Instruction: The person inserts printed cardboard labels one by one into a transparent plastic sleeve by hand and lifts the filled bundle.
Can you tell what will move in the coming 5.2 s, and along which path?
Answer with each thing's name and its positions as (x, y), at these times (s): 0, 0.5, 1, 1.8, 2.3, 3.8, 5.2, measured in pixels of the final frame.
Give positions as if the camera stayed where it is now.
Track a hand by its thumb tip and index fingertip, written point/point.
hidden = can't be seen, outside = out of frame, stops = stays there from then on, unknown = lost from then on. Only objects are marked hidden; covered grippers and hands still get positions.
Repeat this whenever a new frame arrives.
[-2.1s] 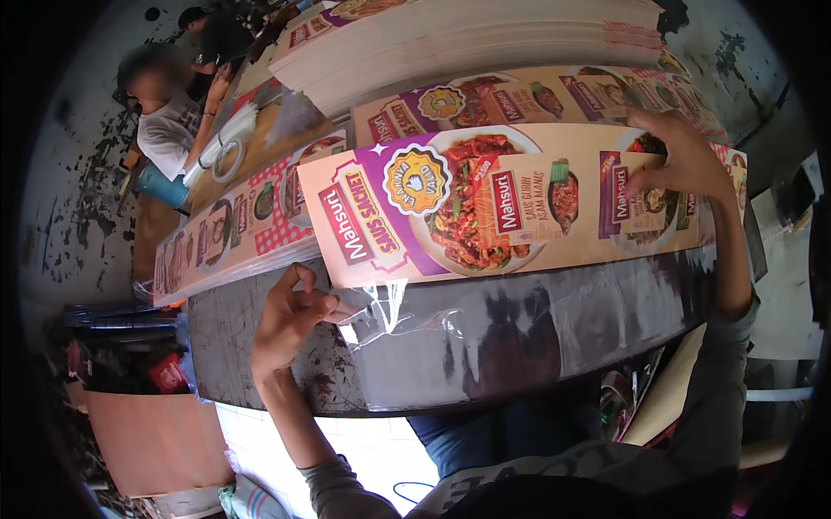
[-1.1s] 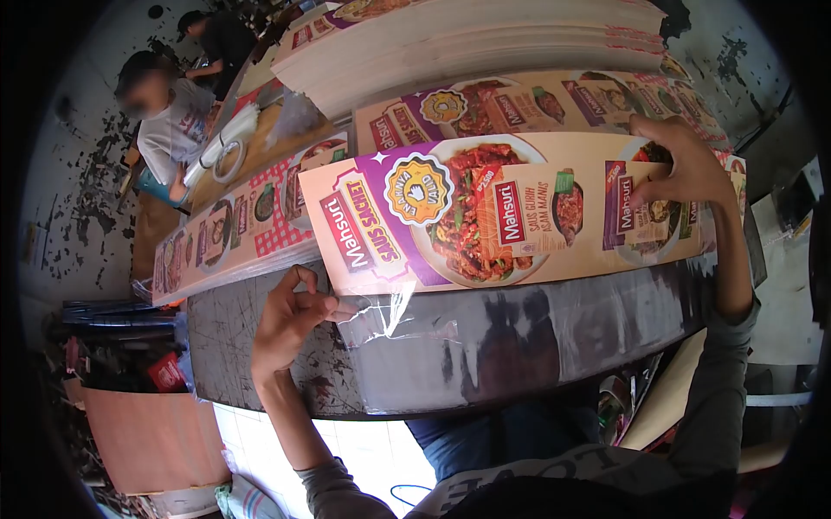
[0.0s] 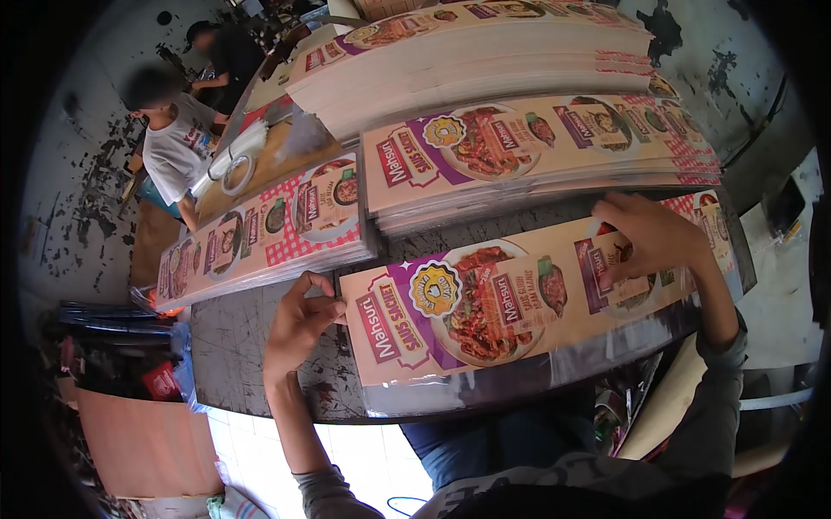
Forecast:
printed Mahsuri cardboard label: (551, 288) (551, 289) (551, 302) (555, 314) (556, 323) (559, 321) (561, 316)
left hand: (343, 305)/(329, 294) (410, 324)/(387, 275) (412, 317)/(386, 279) (394, 308)/(388, 297) (391, 302)/(387, 295) (377, 306)/(360, 301) (348, 406)/(338, 363)
right hand: (610, 286)/(603, 225) (664, 280)/(671, 207) (660, 268)/(674, 210) (663, 250)/(688, 220) (667, 247)/(693, 225) (698, 210)/(715, 214) (697, 216)/(707, 205)

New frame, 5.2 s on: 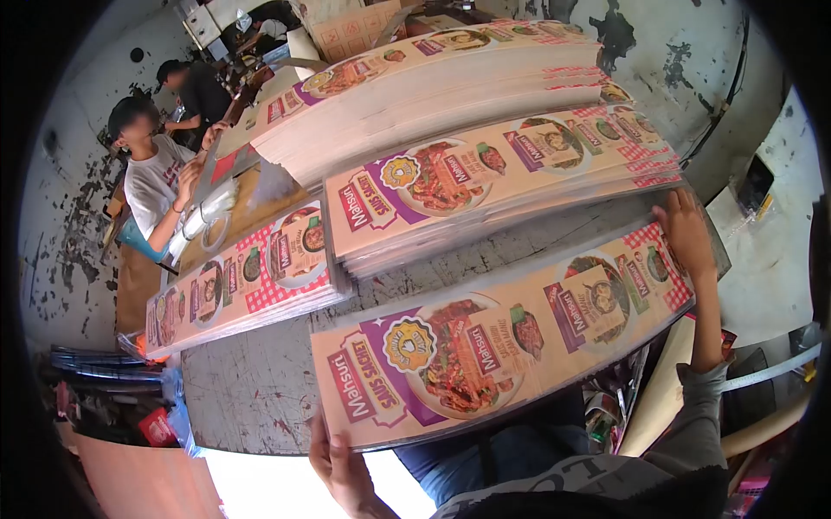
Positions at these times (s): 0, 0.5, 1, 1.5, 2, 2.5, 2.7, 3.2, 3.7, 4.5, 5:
printed Mahsuri cardboard label: (526, 333) (525, 330) (535, 326) (511, 244) (484, 168) stops
transparent plastic sleeve: (526, 331) (525, 328) (535, 324) (511, 243) (484, 167) stops
printed Mahsuri cardboard label: (395, 57) (395, 57) (395, 57) (395, 57) (395, 57) (395, 57) (401, 60) (447, 157) (457, 187) (152, 233) (385, 262)
transparent plastic sleeve: hidden hidden hidden (531, 330) (531, 330) (531, 330) (531, 330) (531, 330) (525, 332) (524, 351) (531, 354)
left hand: (334, 435)/(322, 397) (359, 436)/(361, 416) (335, 451)/(339, 419) (289, 393)/(292, 371) (376, 344)/(351, 299) (404, 375)/(356, 335) (402, 372)/(353, 332) (377, 366)/(342, 328) (360, 362)/(364, 349) (369, 372)/(363, 384) (356, 347)/(337, 346)
right hand: (658, 215)/(668, 202) (516, 453)/(471, 412) (693, 321)/(645, 292) (740, 200)/(720, 179) (686, 156)/(682, 144) (470, 59)/(466, 35) (477, 64)/(474, 46) (534, 186)/(508, 143) (528, 201)/(524, 128) (245, 228)/(281, 181) (465, 259)/(490, 212)

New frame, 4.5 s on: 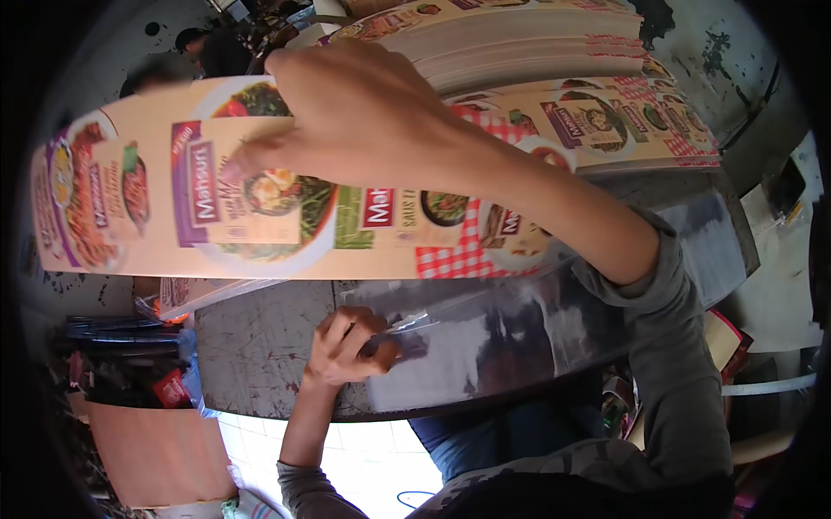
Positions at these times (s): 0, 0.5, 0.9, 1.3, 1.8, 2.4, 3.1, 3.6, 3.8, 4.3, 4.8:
printed Mahsuri cardboard label: (162, 188) (413, 218) (558, 214) (559, 204) (561, 207) (562, 208) (564, 220) (561, 251) (561, 258) (562, 271) (558, 271)
transparent plastic sleeve: (552, 324) (559, 328) (566, 330) (576, 319) (577, 321) (578, 323) (581, 320) (576, 317) stops
left hand: (391, 337)/(384, 349) (379, 309)/(359, 307) (364, 315)/(358, 298) (362, 309)/(358, 292) (351, 303)/(339, 279) (348, 302)/(340, 281) stops
right hand: (261, 173)/(304, 122) (504, 219)/(532, 171) (628, 215)/(627, 168) (623, 173)/(640, 151) (625, 174)/(628, 145) (628, 181)/(651, 152) (626, 189)/(648, 160) (617, 224)/(640, 186) (617, 239)/(637, 193) (609, 255)/(627, 209) (595, 286)/(575, 209)

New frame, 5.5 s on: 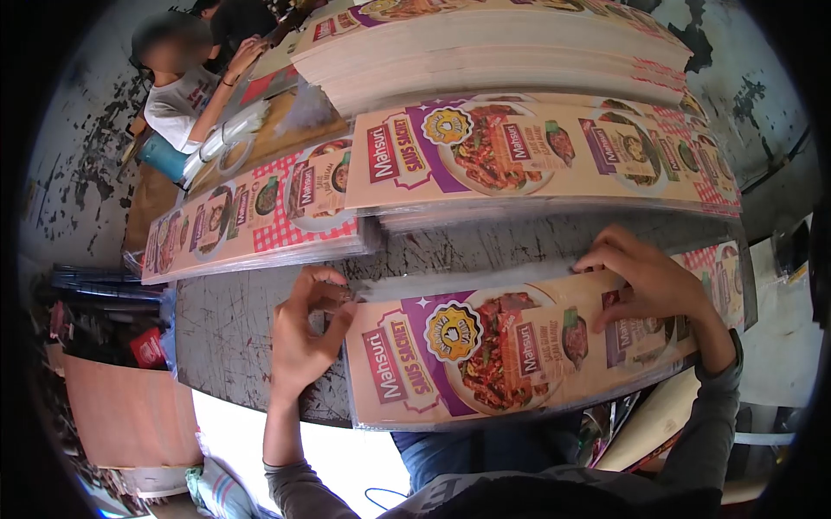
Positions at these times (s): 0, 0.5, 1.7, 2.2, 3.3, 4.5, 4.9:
left hand: (348, 308)/(341, 285) (375, 313)/(357, 294) (391, 313)/(376, 302) (387, 314)/(371, 305) (389, 308)/(375, 303) (372, 307)/(358, 303) (370, 311)/(358, 298)
right hand: (598, 332)/(585, 270) (593, 306)/(604, 270) (596, 304)/(611, 273) (670, 295)/(693, 266) (698, 259)/(723, 261) (724, 257)/(738, 259) (720, 256)/(736, 260)

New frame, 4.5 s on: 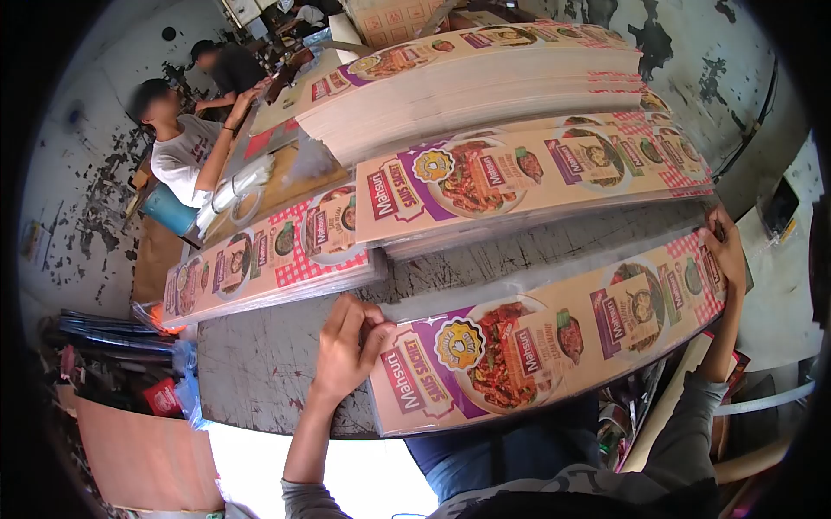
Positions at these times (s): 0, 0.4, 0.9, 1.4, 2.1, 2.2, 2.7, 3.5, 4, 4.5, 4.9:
printed Mahsuri cardboard label: (566, 336) (567, 336) (569, 335) (572, 333) (570, 333) (569, 333) (567, 336) (567, 325) (565, 306) (593, 22) (566, 86)
transparent plastic sleeve: (566, 331) (567, 331) (569, 330) (573, 329) (570, 330) (569, 330) (567, 333) (567, 323) (565, 303) (593, 22) (566, 85)
left hand: (386, 325)/(375, 321) (385, 328)/(374, 317) (362, 406)/(338, 370) (413, 478)/(401, 429) (496, 440)/(467, 401) (505, 442)/(477, 402) (511, 422)/(496, 394) (514, 429)/(507, 395) (522, 421)/(529, 376) (522, 423)/(544, 375) (522, 422)/(544, 373)
right hand: (702, 232)/(715, 230) (697, 232)/(714, 231) (696, 232)/(714, 232) (695, 233)/(711, 234) (583, 402)/(585, 319) (565, 410)/(575, 324) (560, 398)/(571, 335) (574, 391)/(573, 325) (577, 345)/(567, 305) (685, 119)/(656, 57) outside

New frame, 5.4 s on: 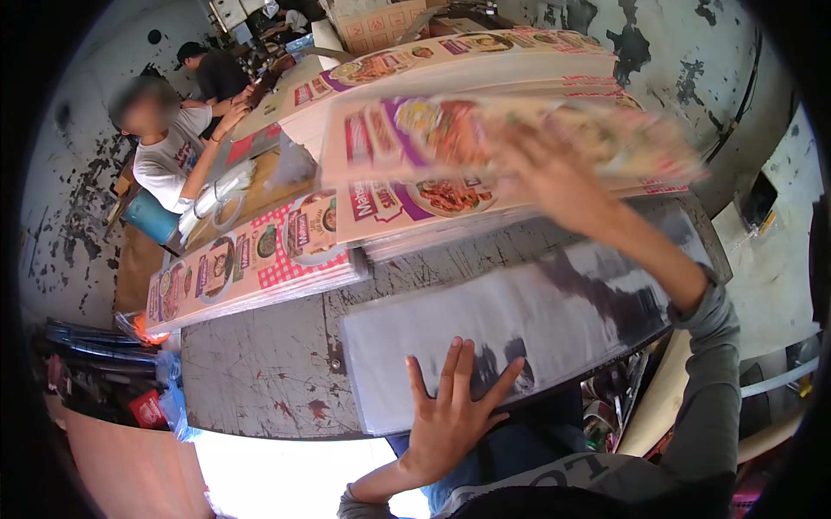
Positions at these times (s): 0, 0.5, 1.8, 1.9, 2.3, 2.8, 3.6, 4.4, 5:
printed Mahsuri cardboard label: (517, 136) (518, 159) (524, 159) (525, 158) (533, 171) (545, 169) (542, 171) (551, 154) (577, 203)
transparent plastic sleeve: (517, 135) (518, 157) (524, 158) (525, 157) (533, 170) (545, 168) (542, 170) (551, 153) (577, 200)
bundle of sleeved Mahsuri labels: (509, 208) (509, 208) (526, 169) (526, 168) (538, 179) (558, 177) (553, 182) (557, 150) (574, 176)
left hand: (505, 420)/(517, 365) (389, 318)/(361, 259) (364, 275)/(330, 228) (365, 275)/(331, 228) (358, 282)/(332, 231) (399, 267)/(368, 249) (418, 292)/(367, 238) (422, 248)/(366, 210) (430, 255)/(386, 227)
right hand: (513, 178)/(493, 140) (516, 209)/(511, 172) (434, 145)/(455, 142) (435, 147)/(458, 141) (454, 163)/(470, 151) (663, 108)/(664, 127) (658, 134)/(673, 160) (672, 125)/(678, 146) (714, 152)/(697, 143)

